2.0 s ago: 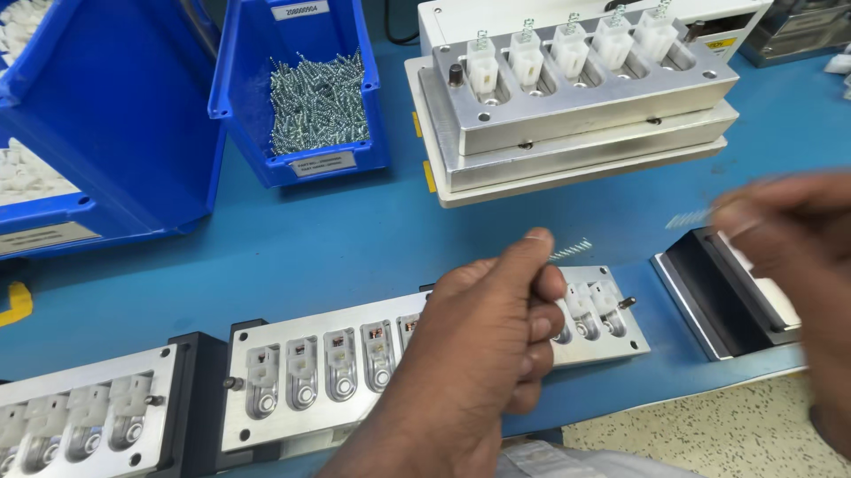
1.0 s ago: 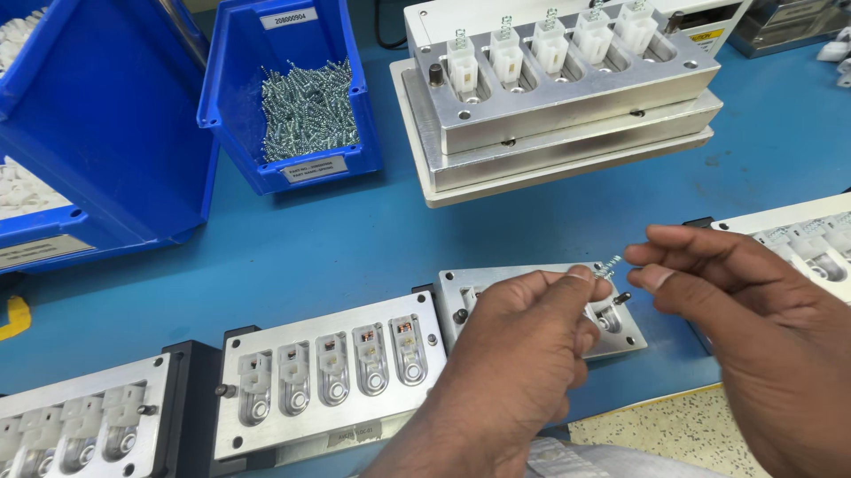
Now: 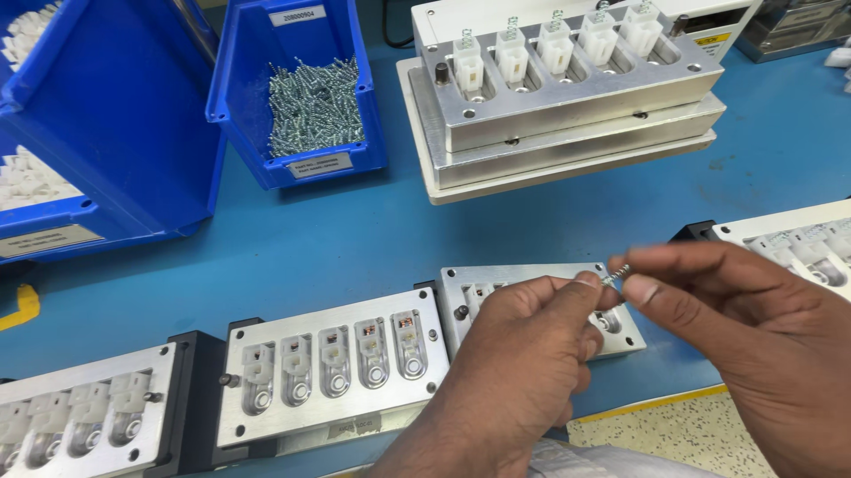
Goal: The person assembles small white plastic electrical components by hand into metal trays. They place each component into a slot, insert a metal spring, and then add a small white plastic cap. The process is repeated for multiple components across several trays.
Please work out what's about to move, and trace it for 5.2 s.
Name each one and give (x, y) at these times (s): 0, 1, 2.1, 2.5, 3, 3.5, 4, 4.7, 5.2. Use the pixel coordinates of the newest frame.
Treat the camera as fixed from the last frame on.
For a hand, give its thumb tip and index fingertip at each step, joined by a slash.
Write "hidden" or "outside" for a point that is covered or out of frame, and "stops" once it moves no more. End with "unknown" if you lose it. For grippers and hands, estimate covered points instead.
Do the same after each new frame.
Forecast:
bunch of metal springs: (612, 276) (516, 278) (540, 258) (469, 222) (466, 264) (517, 266) (516, 257) (508, 247) (454, 283)
metal spring: hidden hidden (599, 248) (594, 253) (557, 279) hidden hidden hidden hidden
left hand: (589, 280)/(616, 316) (537, 297)/(509, 249) (531, 240)/(552, 268) (466, 222)/(484, 226) (474, 249)/(475, 248) (524, 265)/(514, 257) (525, 264)/(515, 251) (526, 258)/(518, 249) (454, 273)/(480, 268)
right hand: (650, 292)/(643, 264) (601, 298)/(592, 266) (617, 257)/(612, 233) (615, 256)/(617, 248) (573, 294)/(573, 278) (578, 307)/(568, 277) (562, 308)/(557, 265) (569, 257)/(550, 254) (653, 250)/(666, 241)

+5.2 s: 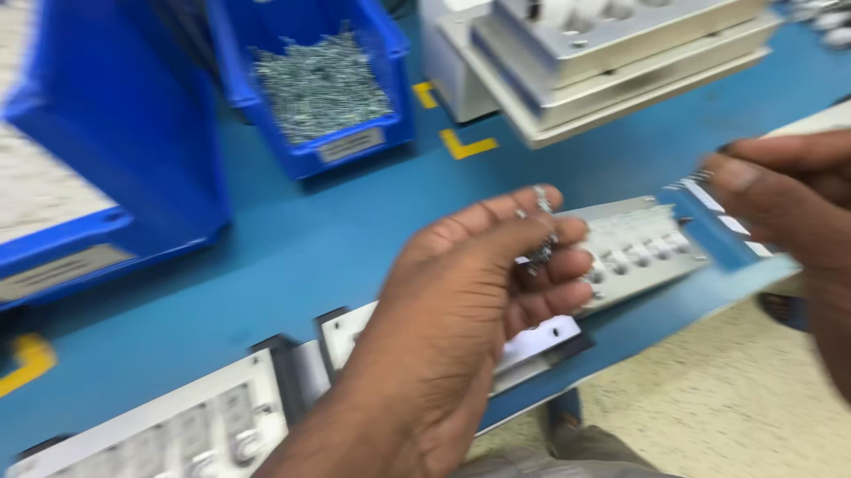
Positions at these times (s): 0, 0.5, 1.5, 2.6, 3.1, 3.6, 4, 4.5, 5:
bunch of metal springs: (537, 234) (532, 242) (562, 212) (588, 229) (621, 211) (486, 176) (480, 210) (500, 230) (510, 262)
metal spring: (691, 179) (587, 220) hidden hidden hidden hidden hidden hidden hidden
metal spring: hidden hidden hidden hidden (646, 202) (652, 178) (569, 225) hidden hidden
left hand: (549, 220)/(552, 218) (544, 253)/(527, 238) (568, 228)/(562, 216) (611, 234)/(609, 232) (653, 201)/(686, 226) (501, 190)/(505, 192) (500, 223)/(488, 217) (516, 248)/(502, 236) (523, 283)/(511, 258)
right hand: (719, 169)/(722, 161) (610, 228)/(608, 221) (611, 215)/(596, 198) (635, 209)/(624, 214) (667, 208)/(678, 196) (684, 175)/(680, 171) (588, 228)/(584, 220) (585, 228)/(570, 209) (532, 244)/(523, 246)

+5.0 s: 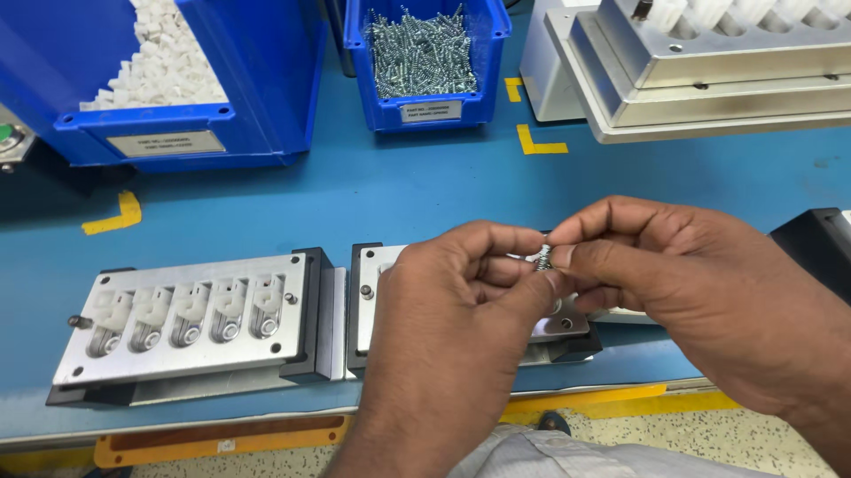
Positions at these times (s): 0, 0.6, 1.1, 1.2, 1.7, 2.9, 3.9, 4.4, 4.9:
bunch of metal springs: (544, 259) (529, 254) (495, 252) (488, 249) (485, 249) (505, 211) (518, 217) (396, 220) (436, 228)
metal spring: hidden hidden (583, 235) (565, 241) (545, 253) hidden hidden hidden hidden
left hand: (550, 276)/(546, 253) (532, 269)/(538, 256) (506, 268)/(510, 254) (497, 269)/(501, 255) (494, 268)/(498, 255) (507, 222)/(519, 222) (494, 209)/(511, 203) (360, 226)/(369, 221) (425, 243)/(421, 226)
right hand: (572, 250)/(562, 253) (572, 273)/(558, 262) (604, 222)/(605, 213) (590, 235)/(588, 222) (562, 260)/(569, 241) (559, 220)/(551, 208) (562, 200)/(545, 197) (544, 251)/(534, 237) (525, 274)/(512, 258)

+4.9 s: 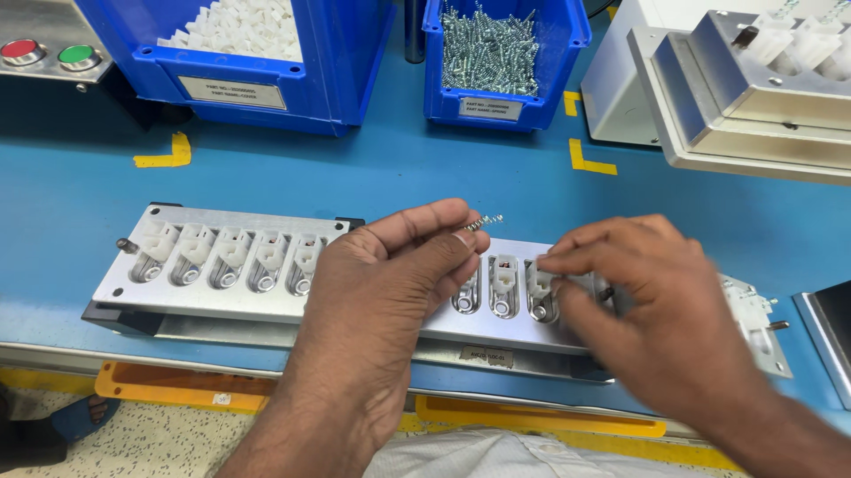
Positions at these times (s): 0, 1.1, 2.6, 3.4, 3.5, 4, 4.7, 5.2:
bunch of metal springs: (481, 223) (528, 210) (393, 175) hidden hidden hidden hidden hidden
metal spring: hidden hidden hidden (507, 231) (496, 245) (477, 259) hidden hidden
left hand: (470, 234)/(464, 219) (507, 219)/(514, 207) (394, 180)/(409, 194) (444, 195)/(451, 208) (387, 168)/(395, 205) (337, 160)/(353, 163) (508, 94)/(482, 78) (501, 61)/(488, 62)
right hand: (558, 286)/(548, 267) (565, 236)/(557, 212) (540, 271)/(539, 263) (535, 247)/(532, 230) (525, 253)/(521, 236) (496, 278)/(489, 263) (706, 310)/(710, 276) (743, 334)/(731, 314)

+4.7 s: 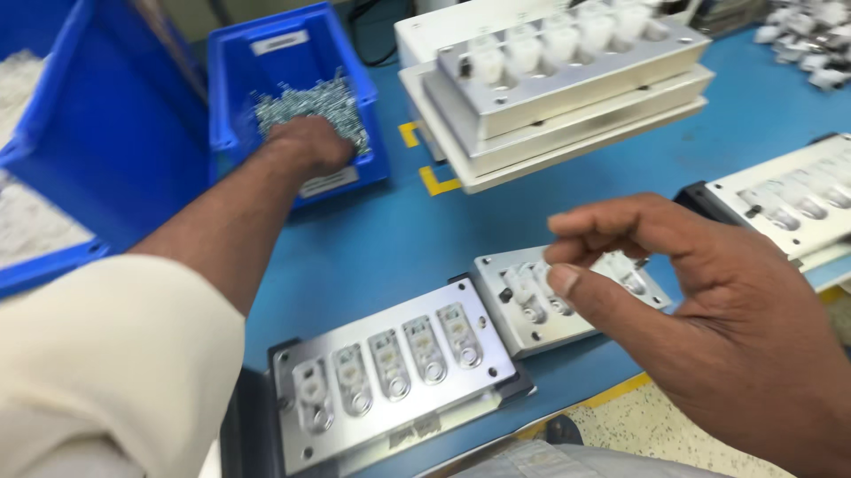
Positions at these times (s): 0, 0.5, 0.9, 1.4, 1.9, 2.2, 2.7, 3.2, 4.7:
bunch of metal springs: hidden hidden hidden (308, 94) (300, 82) (305, 135) (319, 289) (249, 329) (255, 380)
metal spring: hidden hidden hidden hidden hidden hidden (294, 294) (381, 326) hidden
left hand: (356, 144)/(329, 139) (336, 119)/(328, 123) (351, 146)/(343, 141) (316, 89)/(303, 110) (298, 57)/(307, 71) (336, 123)/(353, 115) (290, 267)/(328, 253) (221, 319)/(272, 299) (218, 374)/(275, 345)
right hand: (577, 285)/(571, 248) (621, 284)/(609, 266) (594, 311)/(580, 292) (617, 302)/(604, 285) (587, 299)/(572, 285) (489, 198)/(463, 183) (320, 315)/(320, 278) (400, 331)/(407, 315) (361, 399)/(390, 312)

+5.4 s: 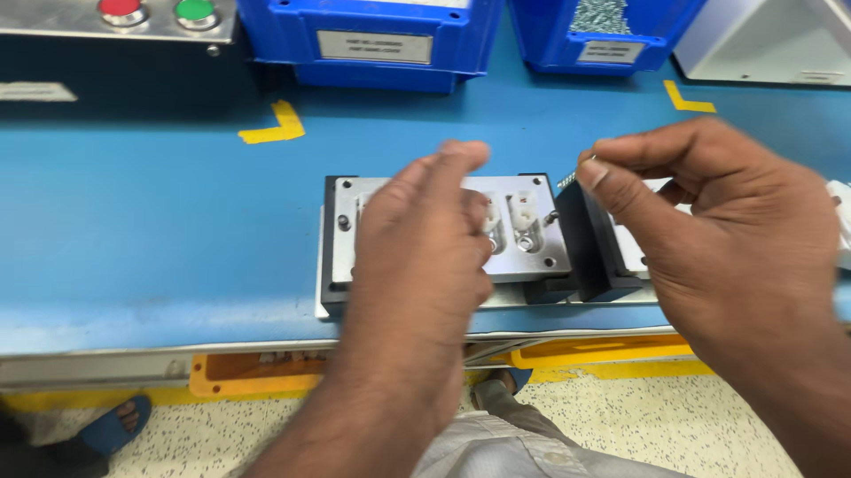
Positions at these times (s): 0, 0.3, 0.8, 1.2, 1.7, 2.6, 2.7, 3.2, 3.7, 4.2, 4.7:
bunch of metal springs: (430, 174) (367, 163) (428, 141) (454, 147) (499, 158) (405, 140) (410, 146) (413, 149) (330, 180) (259, 207) (338, 159)
metal spring: (570, 177) (535, 184) (535, 193) hidden hidden hidden hidden hidden hidden hidden hidden
metal spring: hidden hidden hidden hidden hidden hidden hidden hidden (464, 140) (474, 195) (472, 196)
left hand: (473, 154)/(492, 168) (369, 175)/(372, 148) (432, 156)/(446, 171) (457, 163)/(462, 169) (494, 169)/(503, 149) (376, 137)/(413, 183) (376, 142)/(415, 189) (379, 144)/(419, 188) (435, 148)/(479, 187) (271, 161)/(253, 122) (352, 177)/(333, 107)
right hand: (593, 178)/(598, 164) (556, 196)/(562, 186) (554, 201)/(558, 189) (549, 207)/(537, 194) (551, 137)/(532, 155) (520, 205)/(522, 196) (518, 206)/(521, 196) (502, 236)/(515, 185) (483, 156)/(483, 138) (496, 195)/(497, 188) (492, 207)/(494, 198)

